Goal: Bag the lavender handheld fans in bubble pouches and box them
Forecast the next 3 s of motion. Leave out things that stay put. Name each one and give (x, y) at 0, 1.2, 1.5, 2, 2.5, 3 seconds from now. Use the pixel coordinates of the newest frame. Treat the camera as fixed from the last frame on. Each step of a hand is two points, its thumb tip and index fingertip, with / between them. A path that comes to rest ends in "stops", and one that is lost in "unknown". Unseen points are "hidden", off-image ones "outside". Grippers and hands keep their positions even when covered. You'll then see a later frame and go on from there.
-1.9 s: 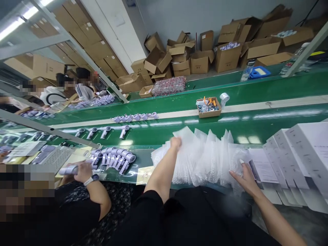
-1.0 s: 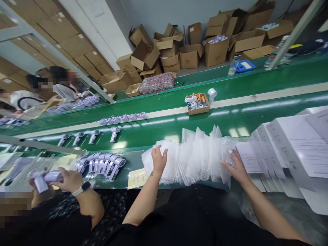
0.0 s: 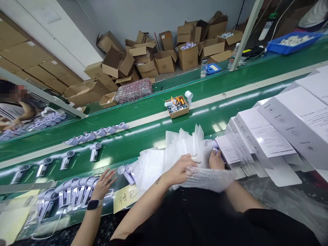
lavender handheld fan: (215, 148) (210, 154) (208, 156) (190, 182) (197, 172) (200, 171)
clear bubble pouch: (210, 179) (183, 141) (166, 148) (171, 151) (176, 138) (187, 136)
left hand: (120, 176)/(126, 171) (166, 141)/(167, 139) (160, 146)/(160, 144) (177, 159)/(179, 159) (184, 173)/(190, 165) (185, 166)/(188, 160)

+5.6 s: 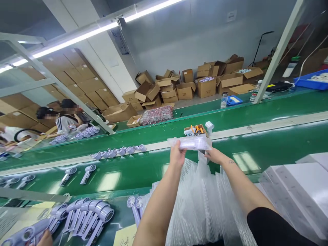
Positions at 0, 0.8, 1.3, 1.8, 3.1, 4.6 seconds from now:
lavender handheld fan: (133, 208) (133, 208) (133, 208) (133, 208) (200, 221) (205, 204)
clear bubble pouch: hidden hidden hidden hidden (152, 232) (170, 210)
white product box: (203, 156) (214, 144) (215, 143) (191, 168) stops
left hand: (180, 139)/(178, 139) (214, 144)/(212, 142) (215, 156)/(217, 150) (125, 219)/(124, 223) outside (157, 202)/(155, 201)
right hand: (203, 152)/(205, 153) (214, 155)/(213, 150) unknown

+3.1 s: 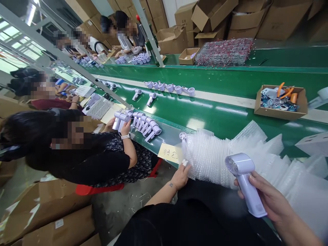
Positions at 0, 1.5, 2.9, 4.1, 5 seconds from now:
lavender handheld fan: (246, 181) (267, 178) (255, 205) outside outside
clear bubble pouch: (188, 157) (235, 162) (244, 173) outside outside
left hand: (186, 176)/(190, 166) (221, 149)/(219, 147) (239, 179)/(237, 180) outside outside
right hand: (247, 177)/(238, 169) (285, 178)/(266, 171) (262, 209)/(250, 183) outside unknown

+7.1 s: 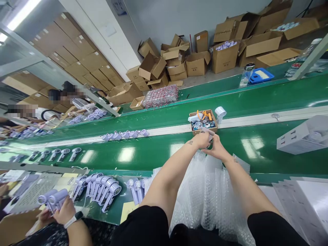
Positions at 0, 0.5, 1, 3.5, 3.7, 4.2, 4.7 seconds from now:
lavender handheld fan: (132, 190) (132, 190) (132, 190) (198, 198) outside outside outside
clear bubble pouch: hidden hidden hidden (243, 213) (243, 213) (249, 213) (254, 234)
white product box: (210, 139) (229, 133) stops
stack of bubble pouches: (204, 193) (204, 193) (198, 194) (191, 206) stops
left hand: (210, 142)/(210, 136) (187, 155)/(183, 153) (202, 208)/(202, 206) (211, 227)/(211, 228) outside outside outside
right hand: (205, 147)/(210, 136) (215, 143)/(220, 142) (193, 163)/(191, 160) outside/(254, 229) outside outside outside

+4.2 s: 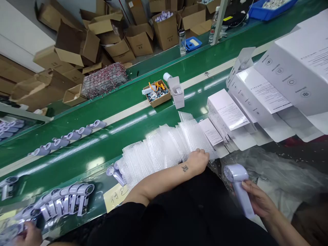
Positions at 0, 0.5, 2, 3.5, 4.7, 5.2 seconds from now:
lavender handheld fan: (239, 187) (213, 179) (210, 190) (135, 140) hidden hidden
lavender handheld fan: hidden hidden (87, 182) (87, 182) (87, 182) (75, 190)
clear bubble pouch: (197, 139) (195, 141) (215, 185) (138, 136) hidden hidden
white product box: (229, 116) (229, 116) (229, 116) (222, 117) (169, 104) (170, 104)
left hand: (204, 161)/(205, 158) (197, 159)/(199, 160) (200, 169)/(204, 168) (114, 129)/(120, 131) (160, 107)/(158, 108) (77, 175)/(81, 178)
right hand: (239, 182)/(236, 179) (210, 169)/(208, 161) (214, 168)/(218, 174) (222, 136)/(221, 131) (162, 115)/(161, 111) unknown

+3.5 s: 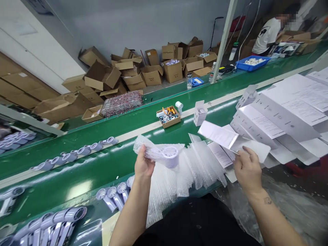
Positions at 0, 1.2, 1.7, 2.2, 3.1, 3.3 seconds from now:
lavender handheld fan: (106, 199) (106, 199) (92, 206) (94, 208) (253, 198) (237, 194)
white product box: (230, 139) (178, 126) (180, 126) (183, 126) stops
left hand: (145, 144)/(148, 146) (176, 129)/(174, 128) (97, 190)/(100, 193) (102, 209)/(98, 213) (215, 178)/(216, 177) (215, 173)/(214, 173)
right hand: (236, 155)/(234, 151) (177, 135)/(176, 132) unknown

